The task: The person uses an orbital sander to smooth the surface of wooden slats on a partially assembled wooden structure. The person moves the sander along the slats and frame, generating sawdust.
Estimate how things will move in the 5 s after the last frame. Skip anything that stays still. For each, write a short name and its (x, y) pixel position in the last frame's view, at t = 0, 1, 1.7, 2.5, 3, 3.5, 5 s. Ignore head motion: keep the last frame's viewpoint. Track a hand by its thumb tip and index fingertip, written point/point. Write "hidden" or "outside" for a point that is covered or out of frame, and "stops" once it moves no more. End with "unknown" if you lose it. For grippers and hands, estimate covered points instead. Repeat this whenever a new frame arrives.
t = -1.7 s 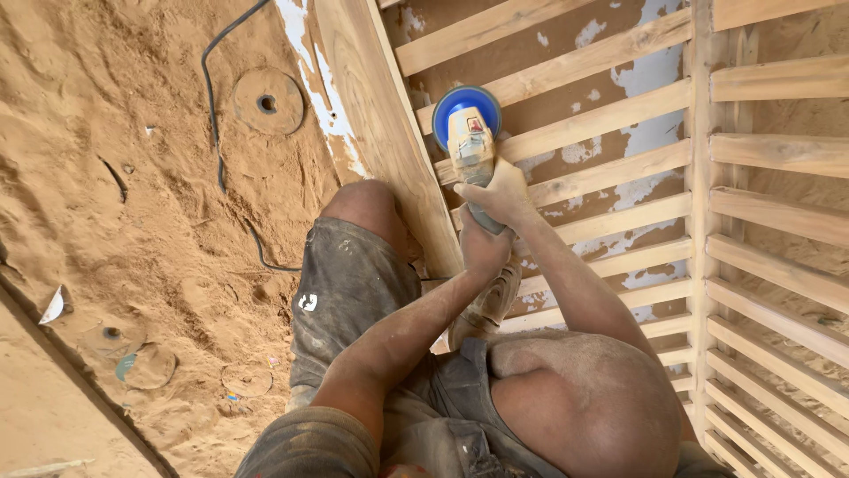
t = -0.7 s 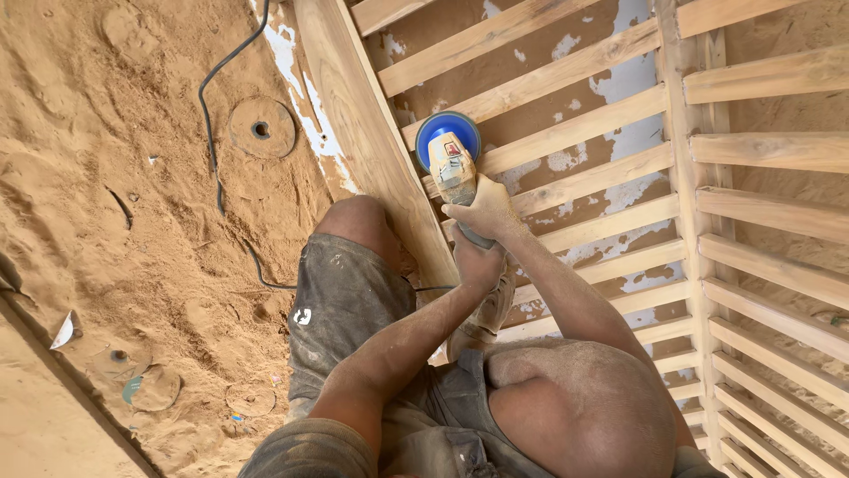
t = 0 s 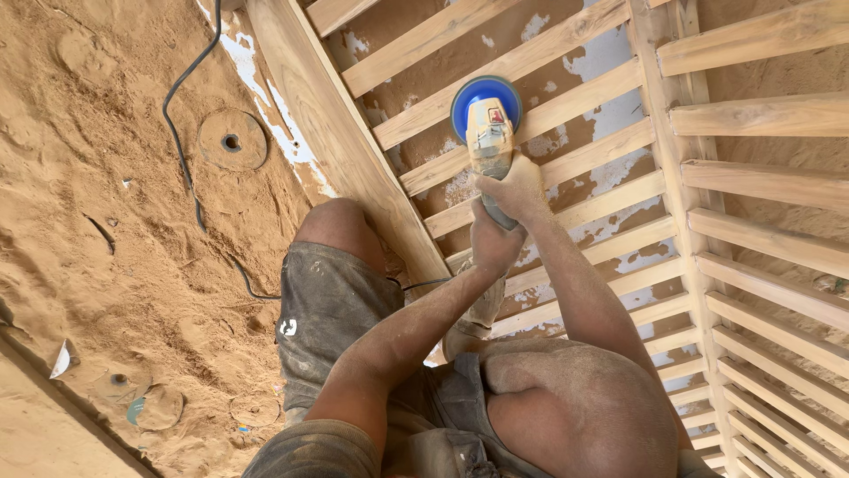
corded sander with blue disc: (491, 139) (443, 150) (431, 157) (449, 144) (429, 170) (526, 83) (525, 29)
left hand: (528, 217)/(493, 204) (494, 220)/(457, 203) (489, 220)/(450, 203) (485, 223)/(451, 206) (480, 238)/(444, 220) (514, 176)/(485, 149) (529, 132)/(496, 106)
right hand: (477, 182)/(491, 164) (439, 194)/(449, 177) (430, 200)/(447, 173) (440, 182)/(452, 169) (425, 210)/(439, 193) (495, 110)/(499, 108) (500, 59)/(509, 53)

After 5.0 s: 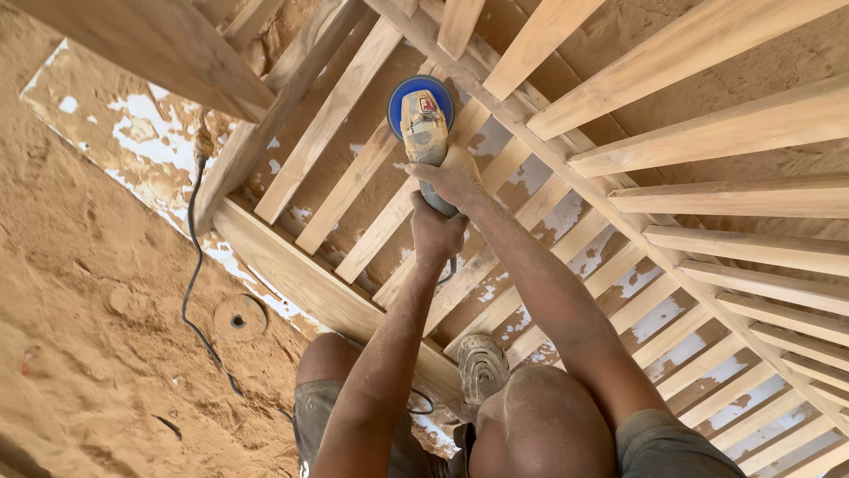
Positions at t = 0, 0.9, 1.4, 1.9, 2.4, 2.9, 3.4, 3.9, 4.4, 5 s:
corded sander with blue disc: (424, 135) (388, 173) (405, 167) (390, 179) (382, 201) (394, 140) (361, 203) (411, 168) (374, 225) (351, 222)
left hand: (468, 209)/(433, 198) (442, 233)/(407, 227) (459, 228)/(424, 220) (453, 230)/(417, 228) (449, 248)/(411, 243) (451, 200)/(415, 193) (427, 248)/(394, 247) (459, 233)/(426, 226) (440, 262)/(413, 266) (416, 255)/(388, 258)
right hand: (411, 169)/(423, 155) (383, 208)/(397, 198) (404, 200)/(422, 188) (392, 214)/(402, 200) (388, 236)/(404, 218) (389, 175)/(397, 158) (368, 240)/(380, 229) (410, 202)/(420, 195) (378, 263)/(390, 235) (358, 258)/(371, 231)

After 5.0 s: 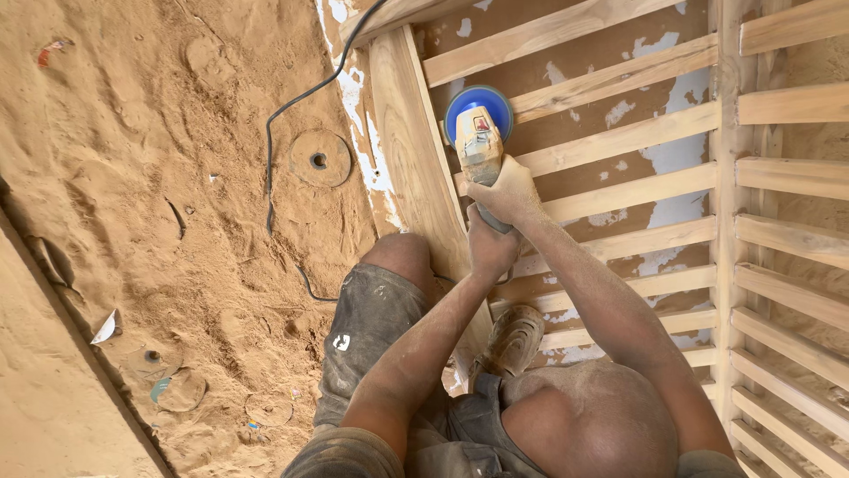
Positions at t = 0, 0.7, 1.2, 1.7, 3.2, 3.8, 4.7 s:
corded sander with blue disc: (480, 149) (544, 140) (551, 151) (480, 161) (542, 133) (590, 136) (629, 25)
left hand: (525, 219)/(487, 203) (561, 225)/(524, 203) (573, 235)/(536, 211) (528, 230)/(489, 213) (553, 221)/(521, 196) (588, 227)/(553, 200) (599, 132)/(568, 102)
right hand: (468, 187)/(488, 168) (524, 173)/(527, 168) (531, 184)/(545, 174) (470, 200)/(489, 180) (526, 167)/(536, 166) (567, 163)/(575, 163) (598, 45)/(590, 51)

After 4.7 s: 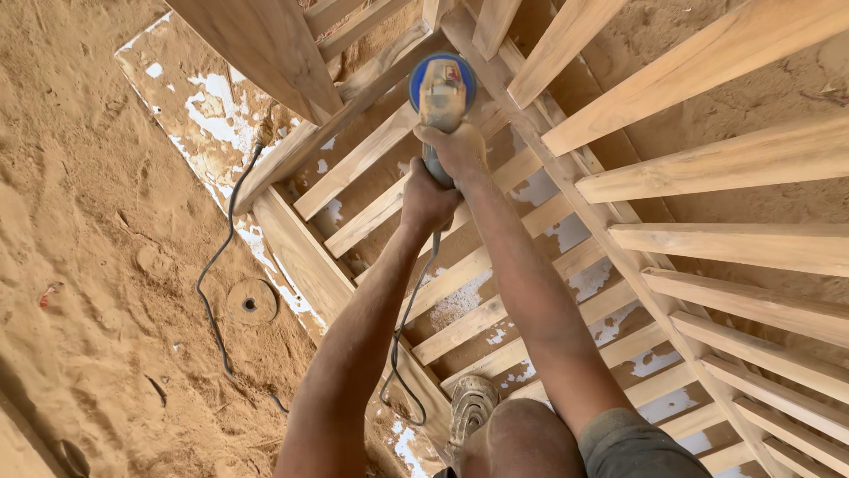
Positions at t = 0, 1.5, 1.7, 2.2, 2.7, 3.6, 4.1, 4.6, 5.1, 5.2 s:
corded sander with blue disc: (442, 106) (445, 114) (442, 105) (416, 137) (402, 161) (404, 147) (387, 173) (431, 119) (400, 152) (394, 161)
left hand: (464, 191)/(431, 177) (474, 186)/(442, 177) (478, 173)/(441, 163) (464, 204)/(419, 193) (457, 220)/(415, 211) (456, 215)/(419, 208) (447, 228)/(410, 225) (470, 196)/(433, 184) (445, 223)/(413, 215) (442, 228)/(410, 222)
right hand: (420, 132)/(428, 134) (423, 137)/(430, 138) (424, 130)/(428, 130) (404, 169)/(406, 163) (397, 189)/(400, 186) (398, 184)/(404, 178) (387, 208)/(392, 203) (417, 151)/(421, 144) (393, 189)/(401, 181) (390, 198)/(398, 189)

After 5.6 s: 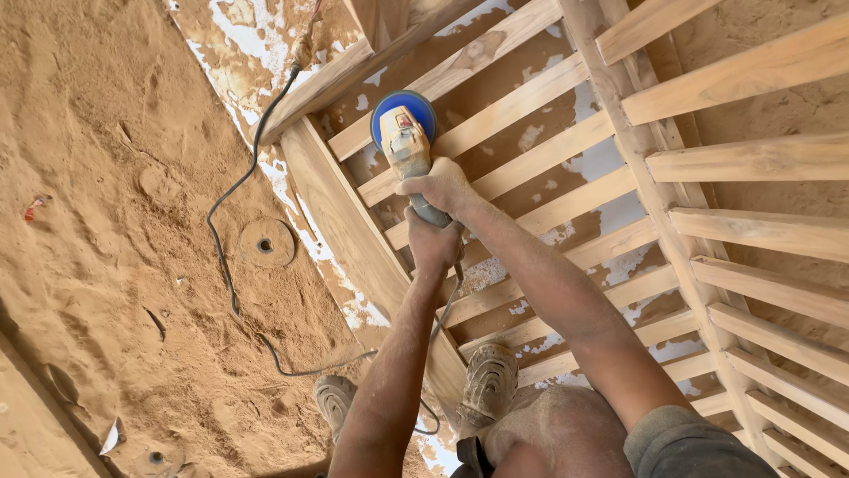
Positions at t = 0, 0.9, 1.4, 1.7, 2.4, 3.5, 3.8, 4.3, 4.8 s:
corded sander with blue disc: (406, 147) (372, 146) (401, 129) (433, 117) (402, 155) (397, 158) (440, 133) (506, 97) (387, 149)
left hand: (461, 218)/(427, 209) (439, 203)/(404, 199) (462, 198)/(429, 192) (484, 192)/(449, 181) (471, 209)/(435, 207) (467, 200)/(438, 202) (510, 185)/(472, 188) (550, 181)/(506, 167) (456, 202)/(423, 205)
right hand: (402, 188)/(409, 182) (372, 186)/(382, 176) (398, 171)/(406, 164) (425, 157)/(433, 150) (402, 194)/(414, 179) (406, 194)/(415, 183) (440, 174)/(452, 163) (489, 140)/(494, 136) (391, 184)/(402, 176)

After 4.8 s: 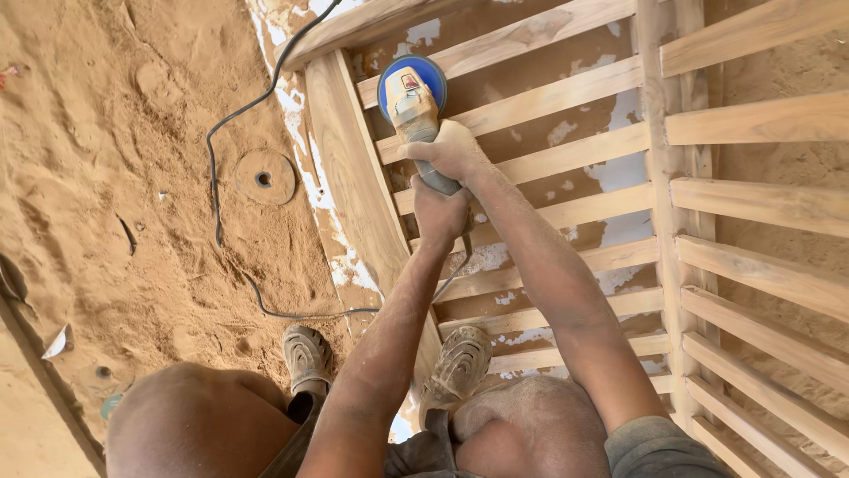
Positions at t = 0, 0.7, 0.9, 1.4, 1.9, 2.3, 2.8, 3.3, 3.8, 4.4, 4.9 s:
corded sander with blue disc: (414, 114) (557, 70) (523, 83) (469, 106) (423, 133) (547, 82) (572, 36) (571, 29) (568, 32) (577, 116) (567, 129)
left hand: (471, 185)/(436, 181) (562, 167)/(523, 141) (536, 178)/(497, 157) (499, 195)/(465, 178) (465, 212)/(429, 197) (531, 186)/(498, 150) (543, 145)/(517, 111) (548, 139)/(520, 104) (535, 142)/(510, 116) (541, 208)/(518, 176) (525, 214)/(509, 177)
right hand: (411, 152)/(421, 146) (535, 94)/(536, 94) (501, 115)/(502, 114) (452, 143)/(461, 139) (409, 168)/(419, 158) (513, 111)/(518, 100) (539, 58)/(537, 61) (537, 51)/(536, 56) (535, 56)/(534, 62) (546, 132)/(548, 127) (534, 142)/(541, 135)

